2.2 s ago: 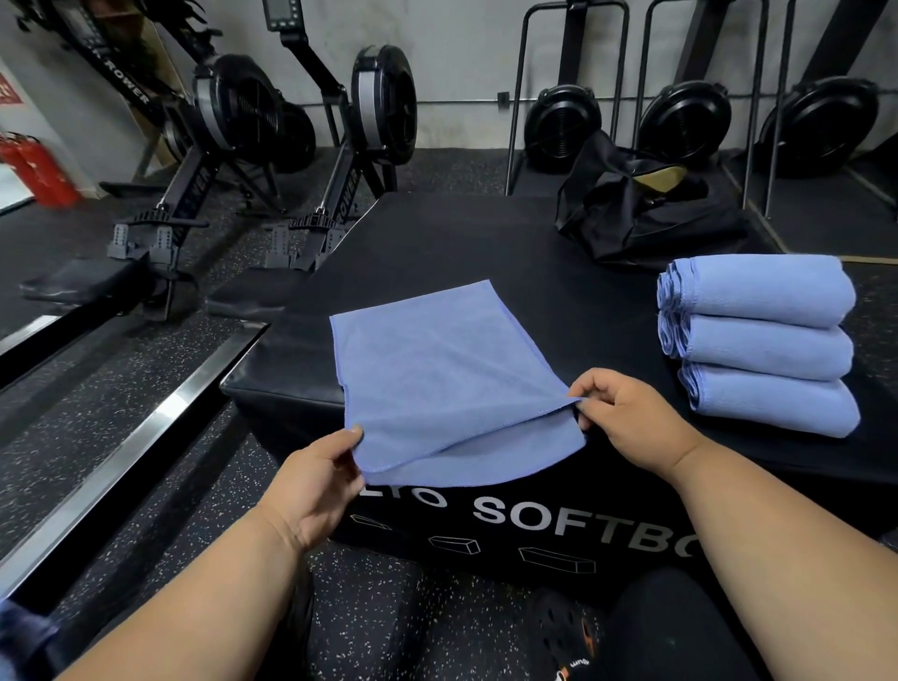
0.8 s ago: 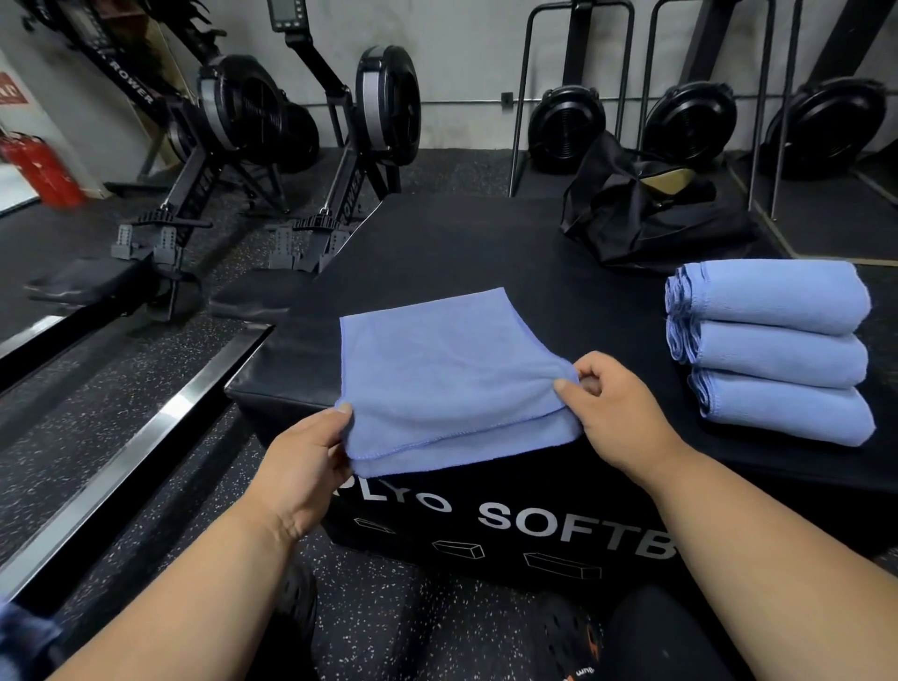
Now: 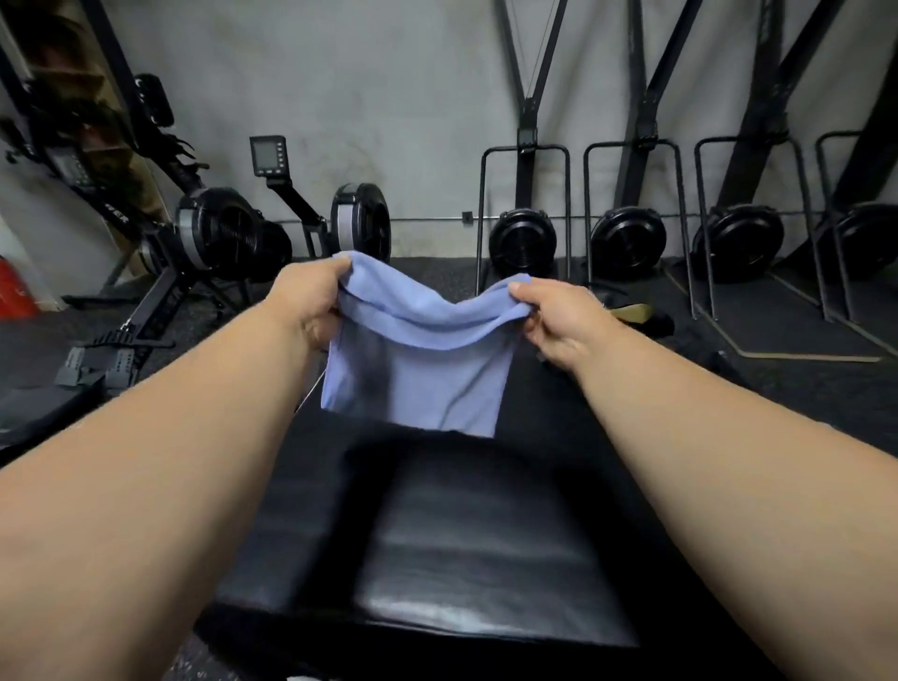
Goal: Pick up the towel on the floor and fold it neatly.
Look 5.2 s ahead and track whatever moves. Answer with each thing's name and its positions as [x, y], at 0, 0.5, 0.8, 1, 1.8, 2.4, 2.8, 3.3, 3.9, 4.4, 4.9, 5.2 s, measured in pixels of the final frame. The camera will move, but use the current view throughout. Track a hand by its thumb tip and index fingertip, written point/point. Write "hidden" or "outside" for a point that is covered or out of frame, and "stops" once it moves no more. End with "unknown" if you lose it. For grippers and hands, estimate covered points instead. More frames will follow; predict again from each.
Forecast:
blue microfiber towel: [421, 344] [448, 448] [448, 462] [449, 465] [450, 469] [450, 472] [450, 469] [451, 571] outside outside outside outside
left hand: [354, 266]/[361, 273] [356, 459]/[357, 483] [366, 469]/[376, 474] [364, 494]/[356, 514] [367, 511]/[355, 495] [366, 541]/[372, 508] [375, 540]/[376, 517] [298, 496]/[289, 458] outside outside outside outside
right hand: [509, 292]/[503, 289] [527, 482]/[532, 483] [547, 461]/[542, 462] [557, 501]/[563, 498] [566, 523]/[542, 509] [527, 553]/[520, 541] [531, 535]/[526, 531] [582, 486]/[578, 472] outside outside outside outside

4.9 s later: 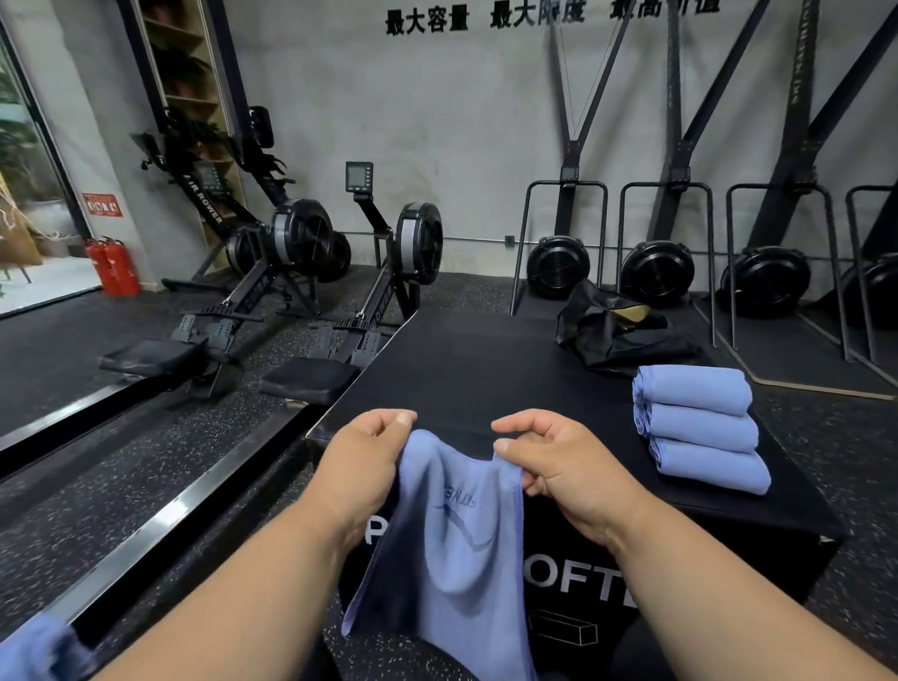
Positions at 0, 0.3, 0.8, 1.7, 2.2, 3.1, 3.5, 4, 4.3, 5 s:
blue microfiber towel: [456, 548] [459, 558] [456, 566] [446, 575] [454, 488] [464, 400] [468, 412] [465, 422] stops
left hand: [408, 410]/[418, 415] [453, 435]/[448, 433] [445, 470]/[439, 439] [403, 482]/[407, 449] [412, 414]/[411, 396] [435, 436]/[437, 423] [440, 433]/[439, 417] [440, 439]/[434, 417] [440, 443]/[430, 416] [439, 480]/[450, 444]
right hand: [496, 446]/[493, 429] [463, 462]/[456, 438] [506, 442]/[463, 417] [491, 496]/[476, 454] [482, 425]/[471, 396] [499, 437]/[487, 417] [503, 438]/[501, 418] [495, 444]/[498, 429] [496, 446]/[499, 428] [493, 482]/[486, 438]

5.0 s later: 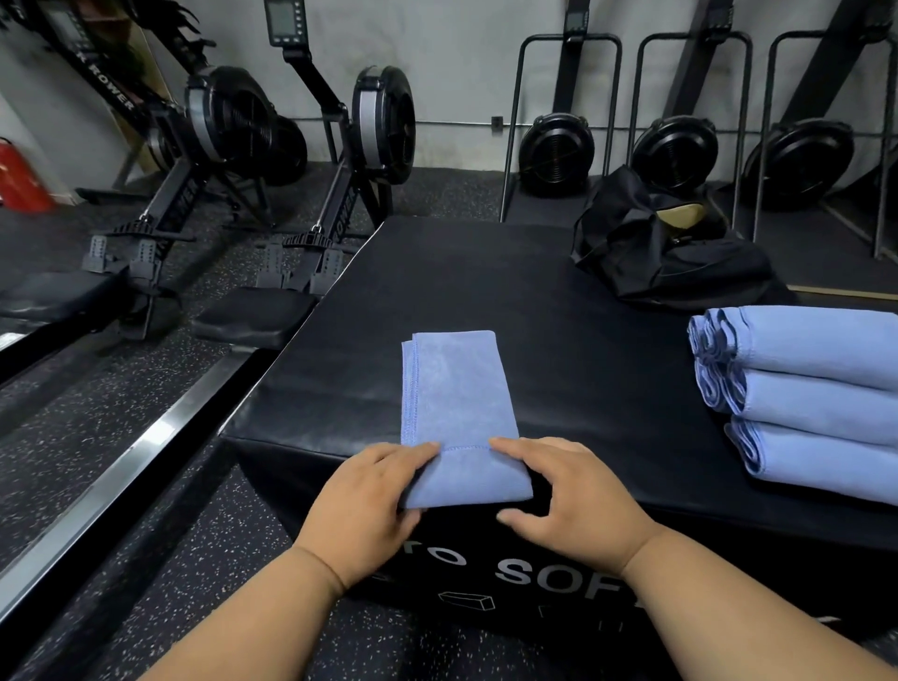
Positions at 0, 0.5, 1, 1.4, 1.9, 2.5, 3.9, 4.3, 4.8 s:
blue microfiber towel: [460, 418] [457, 415] [451, 412] [449, 409] [454, 441] [456, 423] [635, 374] [662, 348] [657, 344]
left hand: [419, 509]/[434, 447] [417, 451]/[409, 407] [421, 432]/[387, 404] [430, 473]/[428, 410] [414, 446]/[409, 404] [419, 398]/[404, 377] [588, 357]/[580, 353] [620, 327]/[633, 335] [615, 310]/[592, 313]
right hand: [503, 513]/[491, 439] [513, 454]/[509, 411] [507, 435]/[506, 408] [500, 456]/[490, 412] [510, 437]/[504, 405] [509, 394]/[509, 390] [693, 387]/[695, 362] [684, 401]/[675, 391] [639, 411]/[636, 406]

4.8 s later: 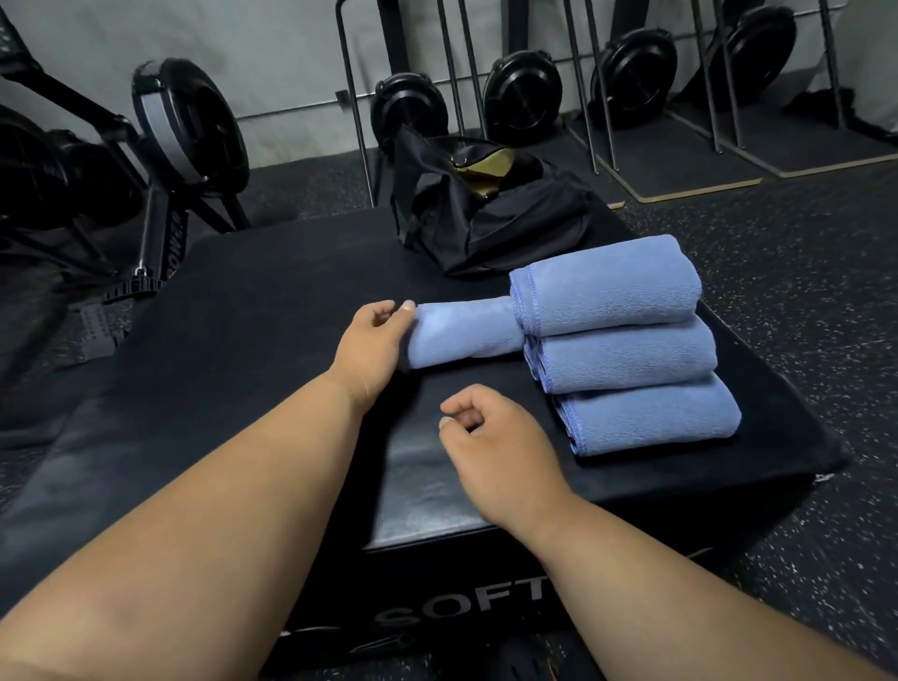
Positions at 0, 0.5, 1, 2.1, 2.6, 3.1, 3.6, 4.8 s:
left hand: [413, 302]/[403, 309] [200, 501]/[207, 487] outside outside unknown
right hand: [447, 422]/[446, 415] [286, 514]/[282, 507] outside outside outside outside outside unknown

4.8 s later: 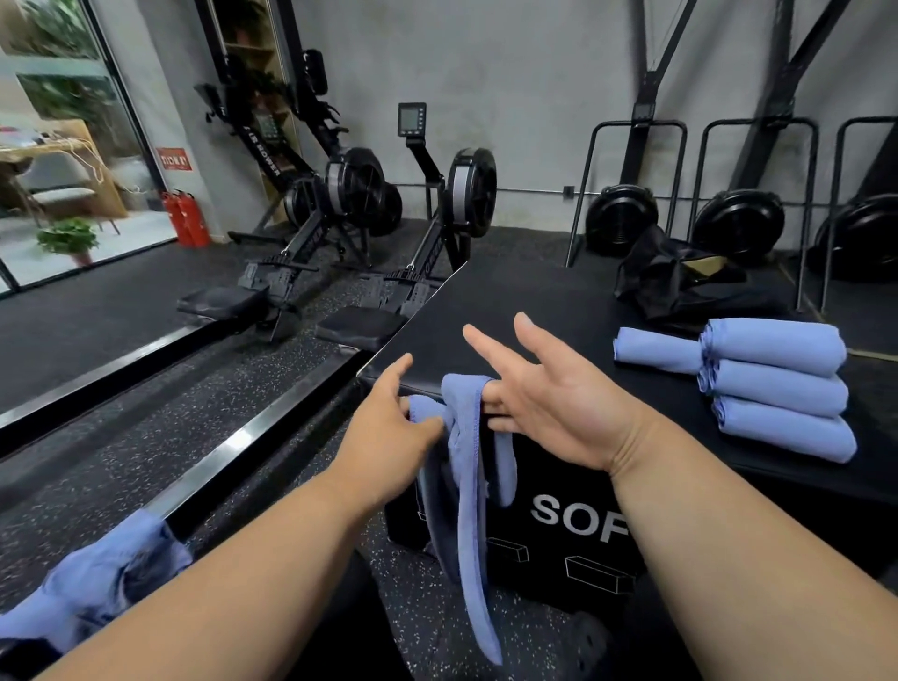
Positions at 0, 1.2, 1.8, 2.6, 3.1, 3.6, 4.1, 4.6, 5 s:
blue microfiber towel: [463, 484] [426, 467] [431, 429] [459, 473] [454, 505] [481, 474] [476, 501] [474, 493] [470, 473]
left hand: [441, 419]/[410, 350] [403, 397]/[401, 334] [386, 392]/[396, 337] [371, 414]/[369, 389] [375, 487]/[396, 418] [381, 442]/[395, 385] [382, 449]/[382, 429] [372, 464]/[384, 407] [372, 450]/[375, 394]
right hand: [509, 317]/[456, 332] [507, 385]/[479, 353] [500, 372]/[474, 333] [565, 399]/[564, 394] [551, 447]/[540, 420] [570, 378]/[570, 360] [566, 472]/[537, 419] [575, 461]/[554, 408] [587, 454]/[564, 402]

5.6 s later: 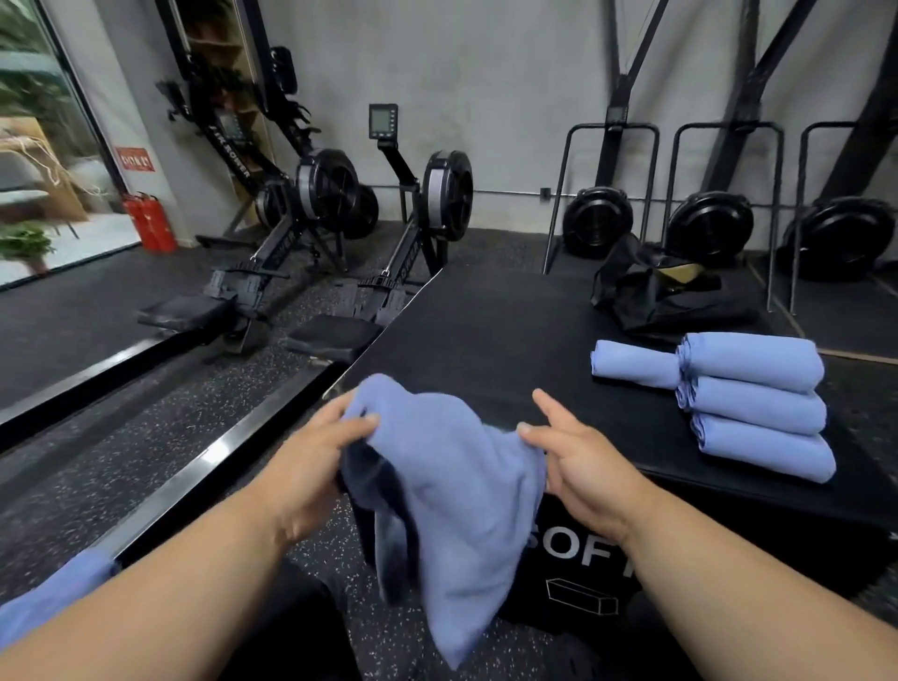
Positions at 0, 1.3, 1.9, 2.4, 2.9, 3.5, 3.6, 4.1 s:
blue microfiber towel: [449, 498] [419, 519] [454, 500] [462, 453] [467, 382] [473, 418] [477, 422] [460, 377]
left hand: [380, 427]/[391, 400] [324, 430]/[337, 394] [320, 440]/[304, 400] [351, 342]/[359, 305] [375, 348]/[385, 337] [344, 330]/[364, 309] [349, 328]/[370, 312] [377, 267]/[378, 261]
right hand: [518, 431]/[532, 382] [480, 462]/[488, 397] [538, 418]/[523, 386] [586, 358]/[576, 326] [563, 303]/[552, 278] [611, 325]/[600, 295] [617, 325]/[605, 296] [586, 283]/[576, 265]

